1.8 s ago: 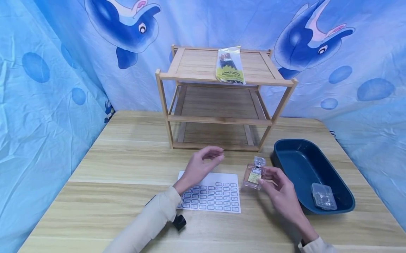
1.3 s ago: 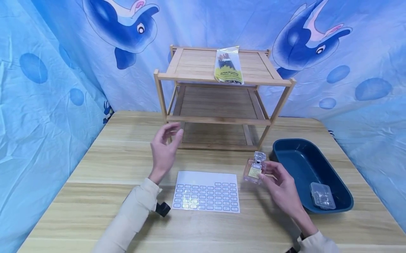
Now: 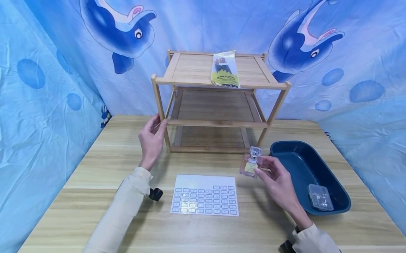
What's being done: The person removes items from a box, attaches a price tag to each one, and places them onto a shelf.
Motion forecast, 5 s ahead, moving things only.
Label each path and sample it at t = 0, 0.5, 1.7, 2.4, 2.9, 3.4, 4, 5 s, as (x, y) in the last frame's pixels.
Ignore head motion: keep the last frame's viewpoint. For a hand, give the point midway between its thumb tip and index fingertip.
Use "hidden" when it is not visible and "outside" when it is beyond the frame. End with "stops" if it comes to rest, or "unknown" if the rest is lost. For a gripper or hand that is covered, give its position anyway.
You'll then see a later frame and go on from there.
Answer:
glass perfume bottle: (251, 163) (247, 155) (234, 128) (227, 114) (222, 107) (218, 104) stops
right hand: (255, 165) (251, 157) (237, 127) (230, 113) (225, 106) (221, 103) stops

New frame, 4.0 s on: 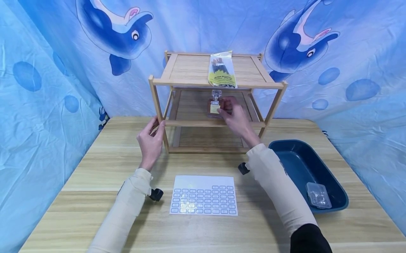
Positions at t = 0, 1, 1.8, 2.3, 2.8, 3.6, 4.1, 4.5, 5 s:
left hand: (157, 118) (156, 119) (155, 119) (157, 132) (164, 150) (205, 156) (221, 157) (235, 159) (258, 161)
right hand: (216, 105) (217, 103) (223, 135) (225, 149) (227, 156) (240, 162) (268, 164) (298, 169) (335, 180)

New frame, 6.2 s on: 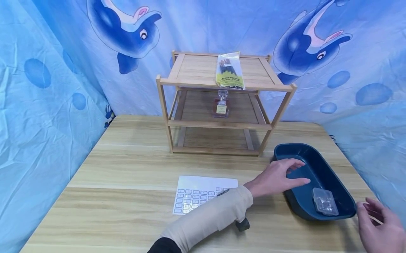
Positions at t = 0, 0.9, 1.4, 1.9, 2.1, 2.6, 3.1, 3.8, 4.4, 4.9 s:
left hand: (305, 174) (320, 184) (321, 191) (322, 194) (323, 196) (324, 203) (323, 207) (327, 208) (322, 206) (321, 208)
right hand: (368, 203) (362, 205) (358, 204) (356, 204) stops

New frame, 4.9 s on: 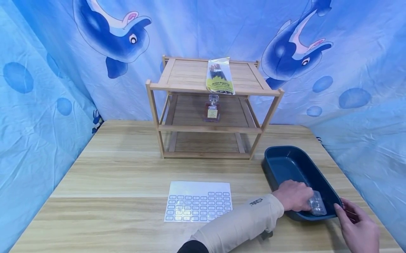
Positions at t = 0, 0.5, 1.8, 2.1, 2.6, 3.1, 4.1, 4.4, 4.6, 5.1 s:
small clear plastic case: (315, 202) (315, 202) (317, 190) (303, 187) (272, 188) (258, 193) (251, 198) stops
left hand: (311, 208) (313, 208) (312, 191) (296, 187) (266, 188) (252, 193) (245, 198) unknown
right hand: (341, 204) (341, 204) (342, 204) (342, 204) (348, 202) (334, 194) (274, 181) (269, 183) (267, 183) (258, 184)

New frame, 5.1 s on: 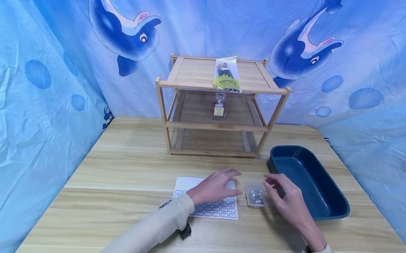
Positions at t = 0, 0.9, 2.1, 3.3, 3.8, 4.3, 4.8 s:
left hand: (239, 184) (190, 169) (177, 181) (178, 179) (179, 176) (192, 175) (206, 177)
right hand: (263, 182) (240, 178) (226, 186) (227, 182) (229, 179) stops

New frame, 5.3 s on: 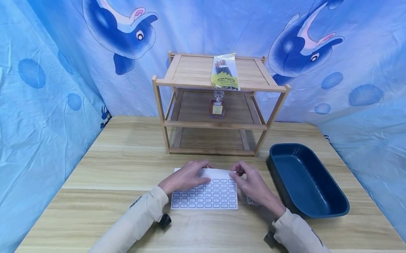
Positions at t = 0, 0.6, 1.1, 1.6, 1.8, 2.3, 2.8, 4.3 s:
right hand: (229, 174) (229, 173) (224, 179) (219, 183) stops

